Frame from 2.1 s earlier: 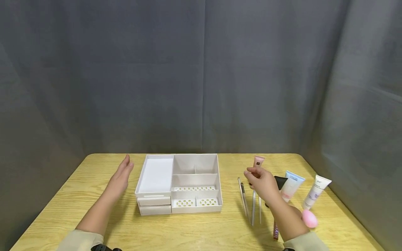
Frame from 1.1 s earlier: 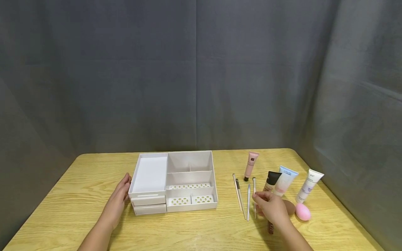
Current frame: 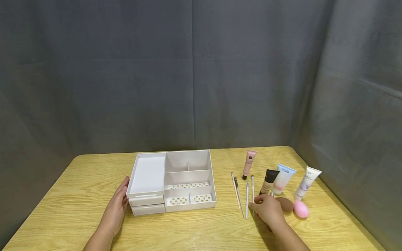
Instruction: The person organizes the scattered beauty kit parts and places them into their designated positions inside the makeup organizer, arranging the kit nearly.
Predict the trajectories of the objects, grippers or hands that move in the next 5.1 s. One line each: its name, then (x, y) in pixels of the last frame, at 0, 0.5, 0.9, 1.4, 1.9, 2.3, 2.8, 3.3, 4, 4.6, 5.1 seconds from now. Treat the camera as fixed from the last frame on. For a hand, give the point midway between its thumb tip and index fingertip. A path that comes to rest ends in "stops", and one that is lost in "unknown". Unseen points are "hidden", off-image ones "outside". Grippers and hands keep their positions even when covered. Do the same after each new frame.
white makeup brush: (253, 195) (253, 195) (253, 195) (253, 195) (253, 194) (253, 190) (254, 186) (246, 179) (216, 168) (185, 163) (165, 165)
right hand: (250, 198) (252, 199) (252, 200) (251, 200) (253, 201) (251, 196) (252, 190) (244, 183) (217, 173) (188, 170) (168, 171)

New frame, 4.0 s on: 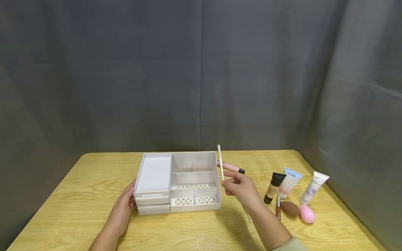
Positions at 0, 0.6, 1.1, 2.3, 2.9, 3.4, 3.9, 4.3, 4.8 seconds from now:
white makeup brush: (222, 169) (192, 164) (171, 165) (150, 171) (148, 174) (147, 174) (144, 174) stops
right hand: (222, 175) (194, 171) (174, 171) (153, 177) (151, 179) (151, 179) (146, 179) (146, 178) (150, 174)

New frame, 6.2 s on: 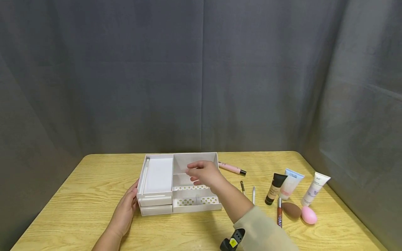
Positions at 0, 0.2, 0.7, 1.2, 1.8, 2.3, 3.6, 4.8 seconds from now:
pale blue-white cosmetic pencil: (254, 199) (254, 199) (254, 199) (254, 199) (254, 199) (254, 199) (258, 204) (245, 185)
right hand: (188, 167) (196, 167) (213, 168) (227, 175) (242, 183) (247, 190) (252, 201) (238, 183)

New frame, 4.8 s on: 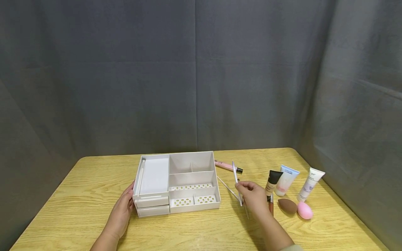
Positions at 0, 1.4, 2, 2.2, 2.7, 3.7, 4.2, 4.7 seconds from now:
pale blue-white cosmetic pencil: (237, 183) (181, 166) (164, 167) (163, 168) (159, 171) (153, 172) (154, 174) (154, 176)
right hand: (235, 181) (183, 166) (167, 166) (166, 168) (164, 172) (159, 173) (162, 176) (159, 176)

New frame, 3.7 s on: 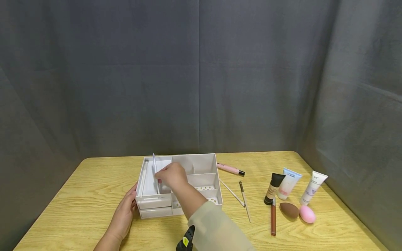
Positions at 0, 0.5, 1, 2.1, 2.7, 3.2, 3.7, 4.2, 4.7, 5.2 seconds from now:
right hand: (162, 174) (164, 177) (162, 178) (165, 170) (193, 164) (217, 165) (234, 175) (239, 182) (240, 186) (240, 187)

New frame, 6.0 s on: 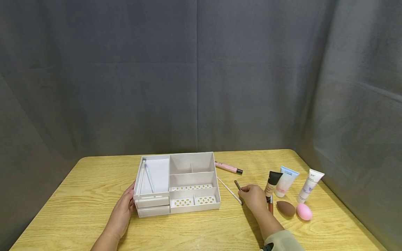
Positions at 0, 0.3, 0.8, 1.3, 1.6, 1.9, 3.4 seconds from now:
thin makeup brush with dark metal ferrule: (242, 192) (241, 190) (238, 184) (230, 173) (225, 176) (217, 174) (172, 169)
right hand: (238, 187) (238, 186) (235, 178) (227, 169) (219, 165) (212, 162) (172, 157)

